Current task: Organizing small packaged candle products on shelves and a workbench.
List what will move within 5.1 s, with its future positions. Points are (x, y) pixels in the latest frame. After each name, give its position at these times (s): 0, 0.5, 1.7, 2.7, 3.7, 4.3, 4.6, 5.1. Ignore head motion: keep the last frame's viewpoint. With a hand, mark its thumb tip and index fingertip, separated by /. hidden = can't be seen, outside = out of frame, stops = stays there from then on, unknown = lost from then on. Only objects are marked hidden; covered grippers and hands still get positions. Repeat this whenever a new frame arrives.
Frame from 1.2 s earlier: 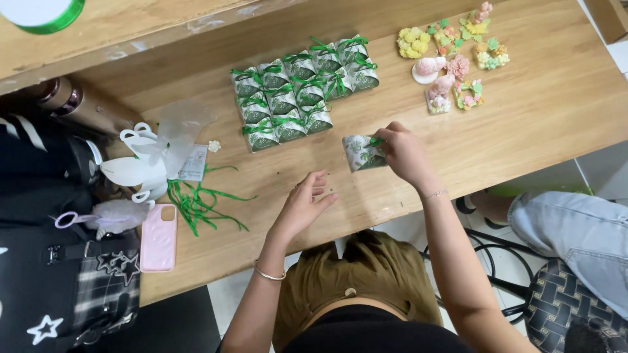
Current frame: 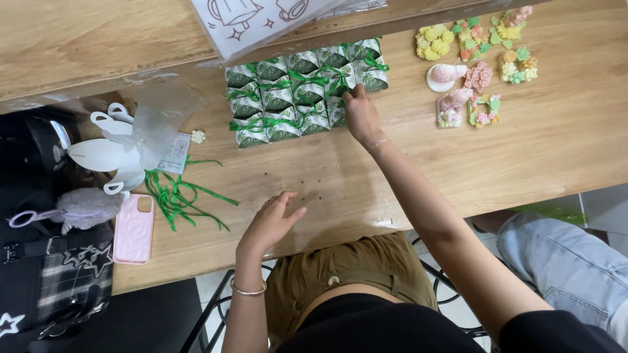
left hand: (304, 209)/(293, 194) (316, 197)/(301, 185) (302, 264)/(284, 255) outside outside outside outside outside
right hand: (351, 106)/(345, 98) (356, 111)/(345, 97) (315, 204)/(306, 192) outside outside outside outside outside

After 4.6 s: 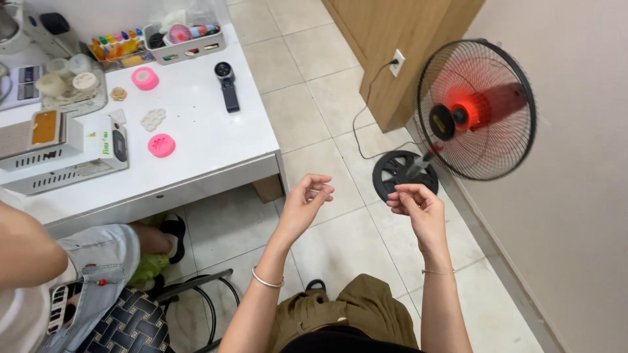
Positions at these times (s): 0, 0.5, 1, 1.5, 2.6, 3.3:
left hand: (327, 191)/(329, 179) (336, 77)/(343, 82) (333, 34)/(334, 35) outside outside outside
right hand: (405, 192)/(398, 188) (405, 71)/(400, 71) (383, 25)/(376, 26) outside outside outside

